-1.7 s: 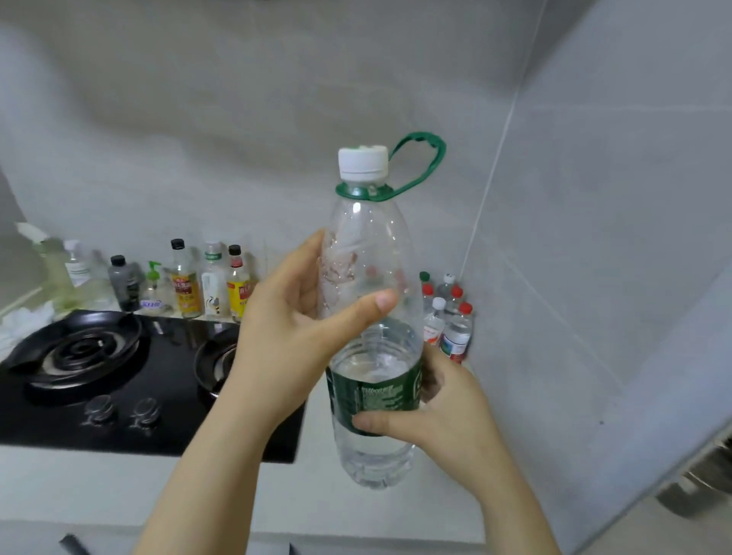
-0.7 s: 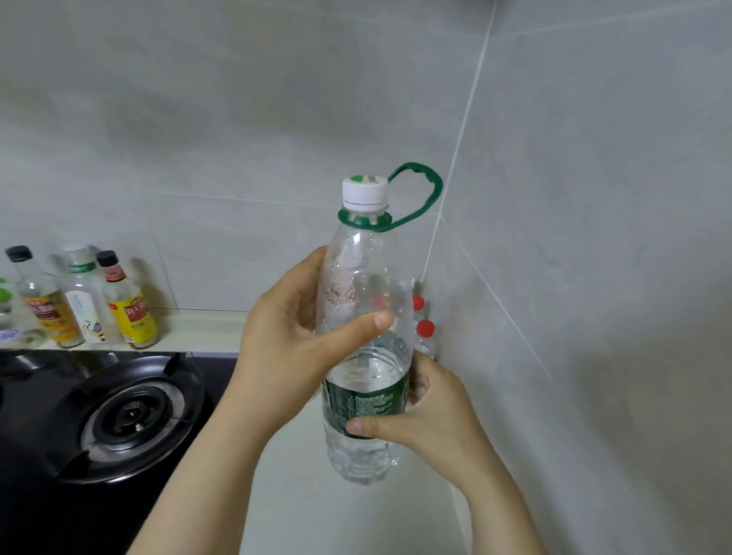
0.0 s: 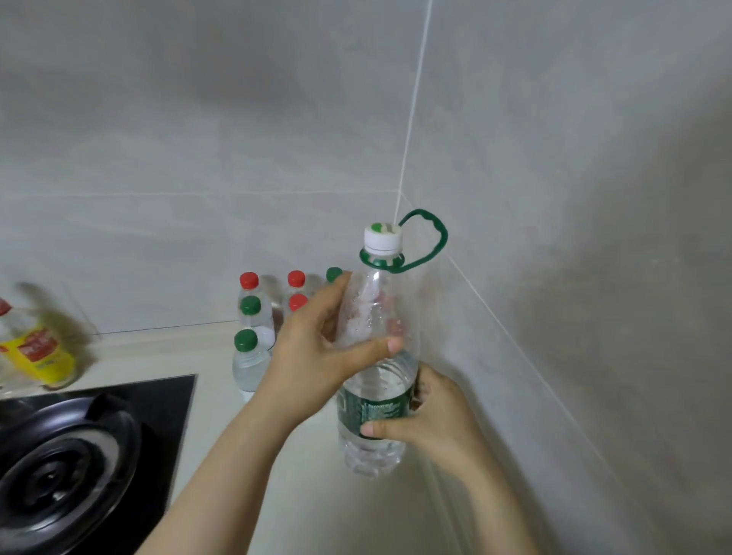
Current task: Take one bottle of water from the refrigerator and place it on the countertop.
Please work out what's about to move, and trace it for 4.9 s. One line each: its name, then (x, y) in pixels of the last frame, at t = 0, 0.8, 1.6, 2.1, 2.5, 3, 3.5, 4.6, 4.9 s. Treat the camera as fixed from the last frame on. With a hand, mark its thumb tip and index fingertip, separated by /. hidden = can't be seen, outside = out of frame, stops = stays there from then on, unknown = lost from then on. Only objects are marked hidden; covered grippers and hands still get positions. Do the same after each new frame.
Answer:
large partly filled water bottle with green label and handle: (377, 355) (389, 368) (402, 379) (399, 378) (393, 395) (393, 395) hidden hidden hidden
left hand: (398, 344)/(385, 291) (397, 373)/(386, 318) (407, 387)/(399, 321) (388, 392)/(385, 340) (333, 402)/(334, 349) (63, 385)/(56, 299) unknown
right hand: (365, 437)/(378, 375) (373, 415)/(386, 368) (382, 426)/(393, 380) (397, 445)/(415, 411) (397, 427)/(406, 395) (184, 365)/(190, 301) outside unknown

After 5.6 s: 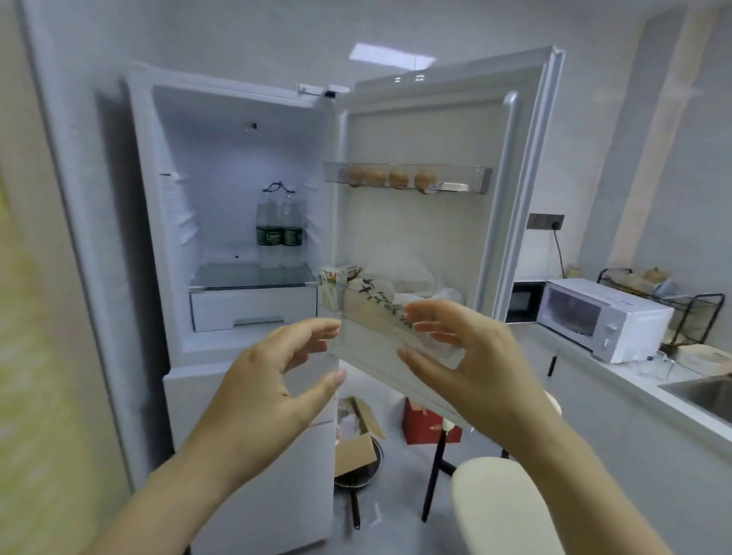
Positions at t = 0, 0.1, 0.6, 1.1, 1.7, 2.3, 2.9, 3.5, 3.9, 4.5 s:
left hand: (343, 373)/(348, 324) (316, 359)/(320, 313) (204, 285)/(207, 243) (227, 255)/(226, 227) (241, 236)/(240, 217) (219, 215)/(218, 198) (232, 209)/(231, 195) (243, 208)/(242, 196) (258, 207)/(253, 195) (271, 209)/(258, 194)
right hand: (399, 352)/(400, 306) (369, 339)/(370, 294) (260, 268)/(266, 234) (261, 242)/(264, 219) (270, 228)/(270, 213) (249, 212)/(250, 200) (257, 212)/(259, 199) (266, 212)/(269, 200) (274, 213)/(275, 203) (278, 216)/(280, 206)

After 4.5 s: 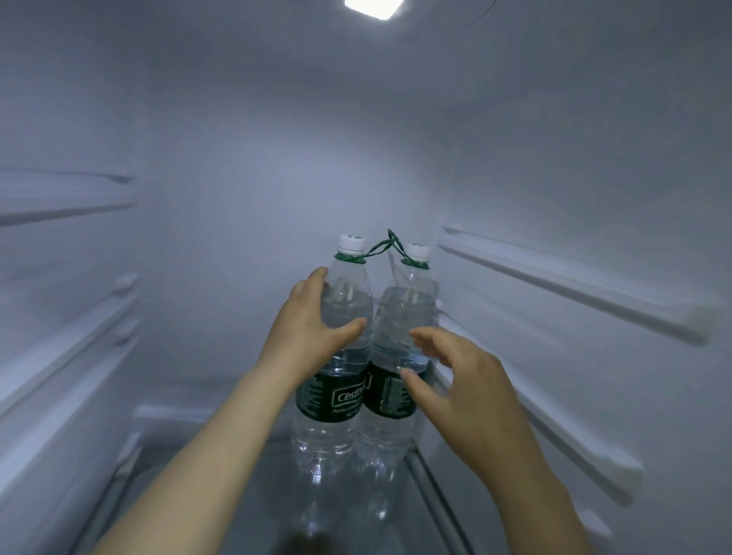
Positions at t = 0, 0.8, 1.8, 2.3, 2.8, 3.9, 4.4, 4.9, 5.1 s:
large full water bottle with green label and handle: (337, 355) (316, 361) (329, 441) (346, 512) outside hidden hidden hidden hidden
left hand: (365, 319)/(326, 264) (338, 365)/(299, 296) (385, 498)/(345, 368) outside/(381, 484) unknown
right hand: (402, 368)/(407, 325) (296, 437)/(322, 364) outside/(336, 471) outside unknown

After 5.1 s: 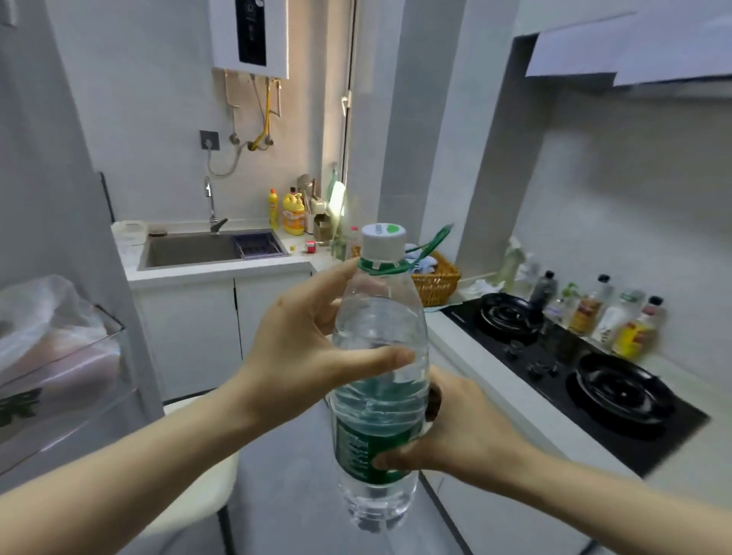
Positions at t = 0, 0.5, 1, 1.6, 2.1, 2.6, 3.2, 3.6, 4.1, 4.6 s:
large full water bottle with green label and handle: (380, 380) (676, 406) outside outside outside outside outside outside outside outside
left hand: (408, 355)/(394, 267) (718, 388)/(682, 301) outside outside outside outside outside outside outside outside
right hand: (382, 469)/(383, 392) (620, 481)/(612, 402) outside outside outside outside outside outside outside outside

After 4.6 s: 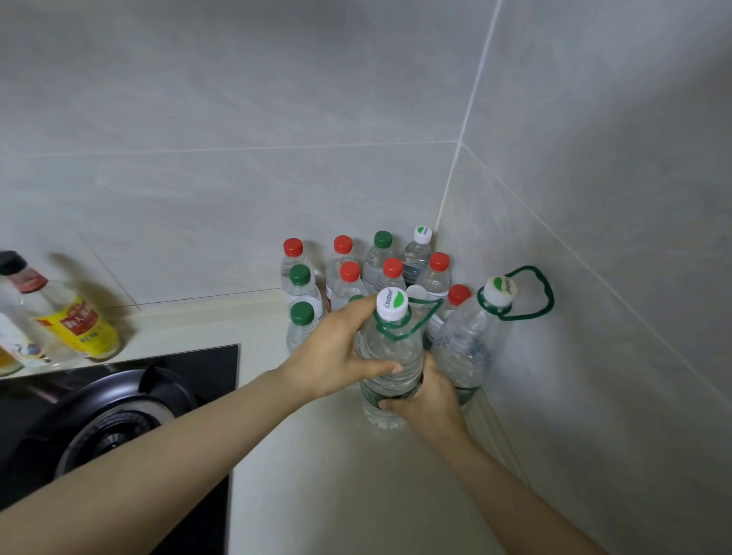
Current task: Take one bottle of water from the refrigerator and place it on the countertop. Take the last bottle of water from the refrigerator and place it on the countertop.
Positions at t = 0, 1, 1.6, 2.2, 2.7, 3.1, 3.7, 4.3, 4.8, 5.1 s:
left hand: (404, 365)/(397, 295) (397, 369)/(385, 303) (227, 462)/(237, 394) outside unknown
right hand: (377, 406)/(397, 353) (411, 429)/(424, 389) (297, 440)/(297, 388) (67, 518)/(18, 467) unknown

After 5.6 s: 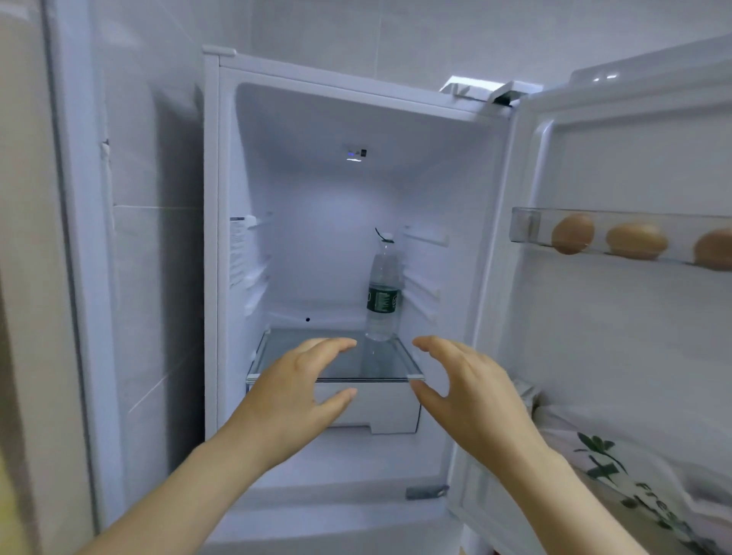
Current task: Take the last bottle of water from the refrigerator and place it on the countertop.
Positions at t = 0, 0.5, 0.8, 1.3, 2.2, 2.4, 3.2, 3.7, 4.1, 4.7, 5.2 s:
large full water bottle with green label and handle: (383, 289) (383, 289) (383, 289) (383, 289) (383, 289) (384, 289) (380, 285) (372, 284) (365, 285) (350, 282) (364, 332)
left hand: (357, 383)/(360, 335) (342, 328)/(347, 296) (333, 305)/(336, 279) (341, 292)/(343, 271) (357, 278)/(355, 262) (358, 275)/(357, 260) (387, 270)/(376, 251) (379, 270)/(370, 256) (369, 275)/(360, 260) (350, 265)/(341, 252) (355, 307)/(355, 295)
right hand: (412, 374)/(409, 328) (385, 323)/(388, 294) (370, 306)/(377, 283) (370, 297)/(375, 278) (370, 297)/(392, 277) (366, 295)/(395, 274) (365, 302)/(389, 278) (361, 309)/(379, 287) (358, 313)/(371, 294) (350, 325)/(358, 291) (346, 389)/(375, 354)

